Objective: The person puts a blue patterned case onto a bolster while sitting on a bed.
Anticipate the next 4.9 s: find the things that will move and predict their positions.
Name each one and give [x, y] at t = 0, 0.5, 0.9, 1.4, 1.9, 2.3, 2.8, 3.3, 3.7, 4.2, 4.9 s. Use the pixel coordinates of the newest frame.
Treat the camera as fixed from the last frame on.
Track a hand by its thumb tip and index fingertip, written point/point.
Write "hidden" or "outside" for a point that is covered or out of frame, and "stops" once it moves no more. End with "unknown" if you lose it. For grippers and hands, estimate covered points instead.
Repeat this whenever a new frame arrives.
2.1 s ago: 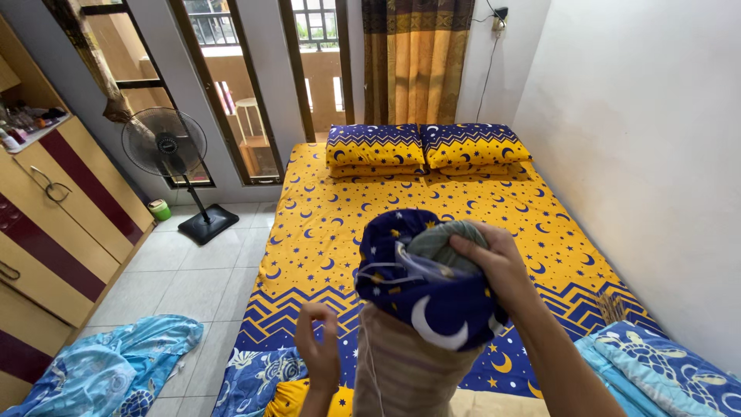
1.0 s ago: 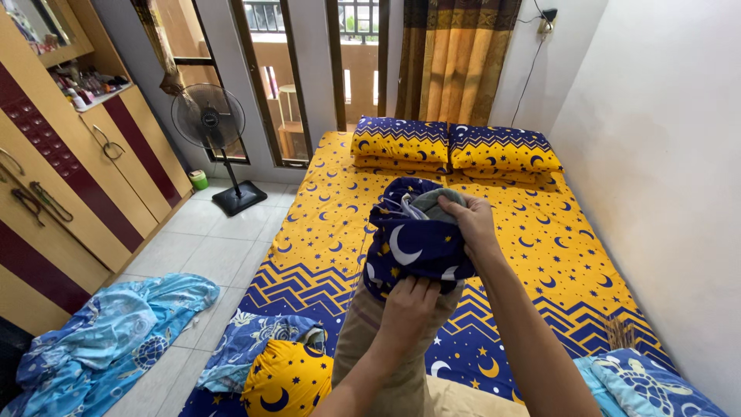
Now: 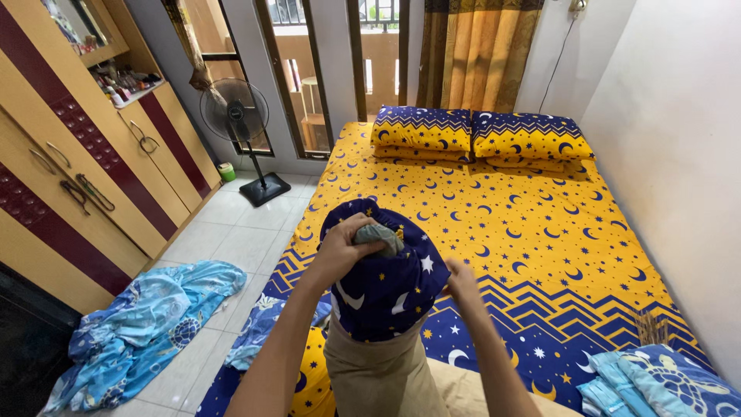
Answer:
beige bolster with purple checked end: [376, 345] [338, 362] [326, 374] [318, 367] [311, 346] [287, 326] [280, 333] [285, 331] [291, 323] [308, 327] [350, 335]
blue moon-and-star bolster case: [384, 278] [341, 300] [339, 319] [334, 328] [309, 293] [269, 285] [277, 287] [269, 282] [291, 287] [317, 282] [371, 279]
left hand: [386, 249]/[382, 241] [325, 272]/[321, 272] [298, 306]/[296, 309] [278, 328]/[281, 325] [240, 251]/[253, 266] [181, 248]/[203, 261] [196, 244]/[213, 259] [189, 247]/[206, 261] [216, 246]/[231, 260] [293, 226]/[292, 223] [399, 228]/[388, 223]
right hand: [435, 264]/[434, 269] [388, 274]/[380, 275] [388, 289]/[387, 297] [360, 291]/[354, 282] [352, 285]/[356, 286] [389, 282]/[392, 281] [331, 278]/[337, 279] [378, 293]/[382, 295] [326, 253]/[332, 253] [376, 272]/[377, 267] [378, 336]/[383, 329]

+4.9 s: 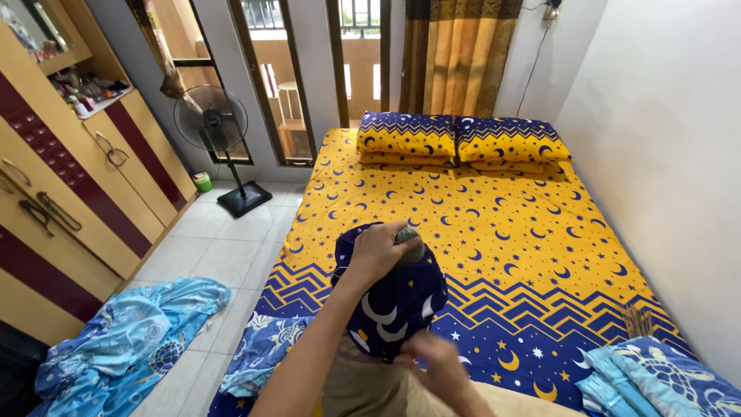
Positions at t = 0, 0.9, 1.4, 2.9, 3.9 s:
beige bolster with purple checked end: [377, 359] [389, 391] [365, 381] [441, 375] [461, 364]
blue moon-and-star bolster case: [391, 295] [421, 323] [421, 334] [488, 323] [493, 294]
left hand: [420, 241]/[406, 236] [364, 298]/[366, 306] [364, 304]/[356, 298] [400, 312]/[399, 310] [498, 391]/[499, 381]
right hand: [401, 354]/[406, 347] [454, 306]/[446, 272] [419, 325]/[422, 291] [501, 236]/[513, 228] [533, 210]/[537, 207]

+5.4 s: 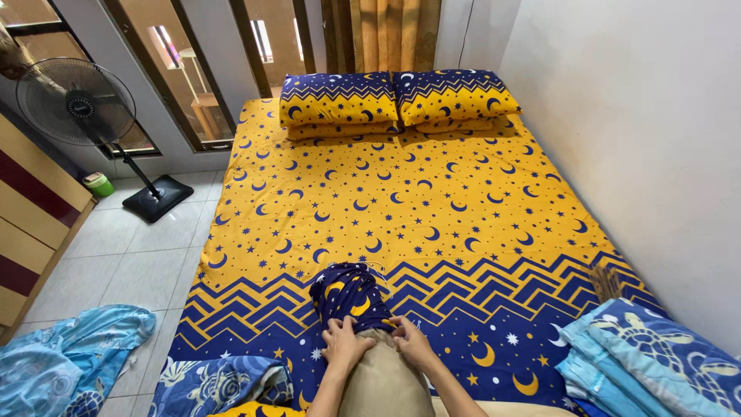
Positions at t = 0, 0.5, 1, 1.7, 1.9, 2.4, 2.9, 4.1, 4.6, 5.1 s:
beige bolster with purple checked end: [380, 373] [356, 370] [367, 364] [360, 376] [348, 392] [357, 388] [373, 347] outside outside [392, 391]
blue moon-and-star bolster case: [351, 299] [349, 302] [334, 284] [328, 288] [335, 293] [315, 297] [330, 261] [288, 361] [277, 388] [362, 303]
left hand: [374, 345]/[354, 322] [337, 348]/[340, 323] [365, 359]/[358, 328] [341, 369]/[339, 334] [329, 360]/[331, 345] [326, 382]/[331, 363] [316, 335]/[311, 312] [360, 393]/[354, 401] outside/[325, 412] [365, 364]/[364, 351]
right hand: [393, 339]/[392, 318] [362, 355]/[367, 353] [372, 335]/[369, 325] [364, 342]/[361, 330] [351, 376]/[351, 365] [372, 366]/[372, 364] [361, 359]/[389, 354] outside/[349, 392] outside/[378, 410] outside/[394, 398]

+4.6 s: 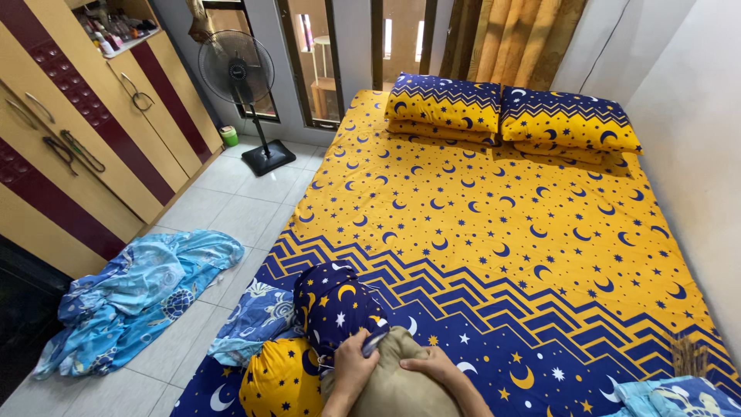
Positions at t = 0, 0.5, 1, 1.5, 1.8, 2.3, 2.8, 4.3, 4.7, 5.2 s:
beige bolster with purple checked end: [384, 368] [424, 345] [412, 365] [399, 360] [405, 378] [475, 289] [464, 344] [481, 349] [493, 368] outside
blue moon-and-star bolster case: [339, 308] [419, 271] [379, 293] [364, 300] [381, 313] [366, 228] [399, 342] [423, 345] [442, 367] [445, 402]
left hand: [374, 346]/[367, 340] [408, 318]/[410, 308] [410, 346]/[401, 335] [394, 330]/[393, 309] [432, 344]/[426, 345] [322, 254]/[336, 247] [341, 332]/[348, 321] [408, 345]/[380, 298] [415, 360]/[411, 336] [425, 390]/[425, 361]
right hand: [401, 366]/[407, 364] [419, 384]/[424, 350] [430, 356]/[435, 335] [409, 378]/[428, 354] [416, 373]/[430, 360] [505, 323]/[489, 281] [490, 346]/[493, 331] [410, 364]/[425, 320] [492, 370]/[498, 379] [509, 367]/[499, 382]

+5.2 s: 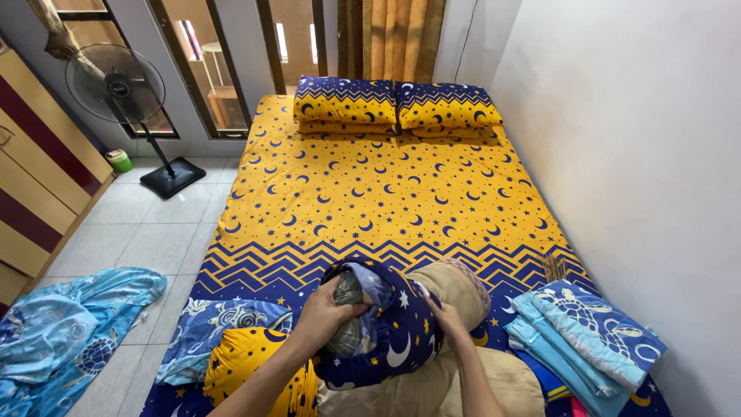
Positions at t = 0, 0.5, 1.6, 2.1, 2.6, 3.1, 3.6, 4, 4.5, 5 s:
beige bolster with purple checked end: [411, 315] [393, 324] [360, 304] [358, 333] [365, 357] [380, 353] [401, 368] [344, 366] [343, 388] [355, 408]
blue moon-and-star bolster case: [384, 327] [387, 318] [332, 314] [325, 339] [349, 360] [353, 362] [380, 376] [320, 373] [312, 398] [312, 416]
left hand: [364, 306]/[361, 289] [338, 358]/[339, 325] [235, 337]/[231, 335] [341, 312]/[320, 307] [349, 362]/[333, 367] [352, 318]/[341, 319] [374, 361]/[363, 357] [329, 372]/[318, 363] [341, 368]/[323, 357] [348, 395]/[329, 386]
right hand: [428, 295]/[425, 310] [448, 270]/[454, 269] [403, 275]/[395, 285] [397, 308]/[395, 320] [432, 291]/[431, 288] [384, 305]/[388, 304] [382, 317]/[383, 312] [441, 309]/[445, 310] [412, 339]/[412, 335] [354, 361]/[356, 353]

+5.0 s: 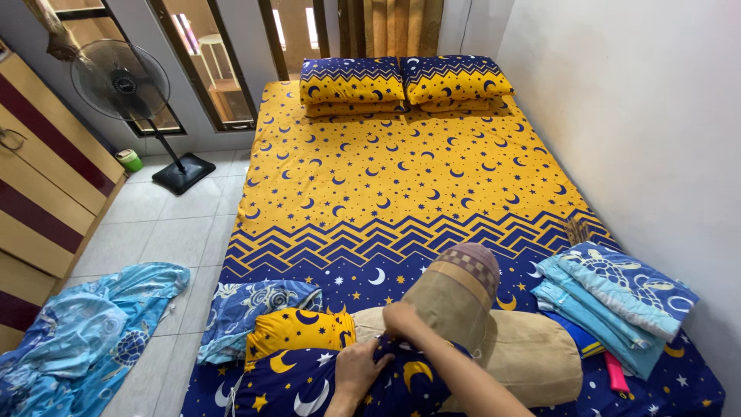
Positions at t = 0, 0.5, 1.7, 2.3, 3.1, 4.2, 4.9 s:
beige bolster with purple checked end: [399, 371] [358, 320] [384, 363] [354, 341] [366, 347] [381, 323] [372, 242]
blue moon-and-star bolster case: [359, 380] [329, 327] [350, 365] [325, 346] [348, 350] [359, 327] [349, 219]
left hand: [395, 356]/[375, 349] [367, 330]/[346, 321] [365, 336]/[351, 334] [329, 306]/[317, 305] [325, 324]/[311, 334] [365, 346]/[340, 311] [354, 213]/[361, 192]
right hand: [391, 328]/[393, 321] [454, 243]/[462, 243] [379, 291]/[390, 287] [434, 347]/[433, 344] [442, 286]/[444, 280] [455, 294]/[462, 308] [448, 285]/[440, 288]

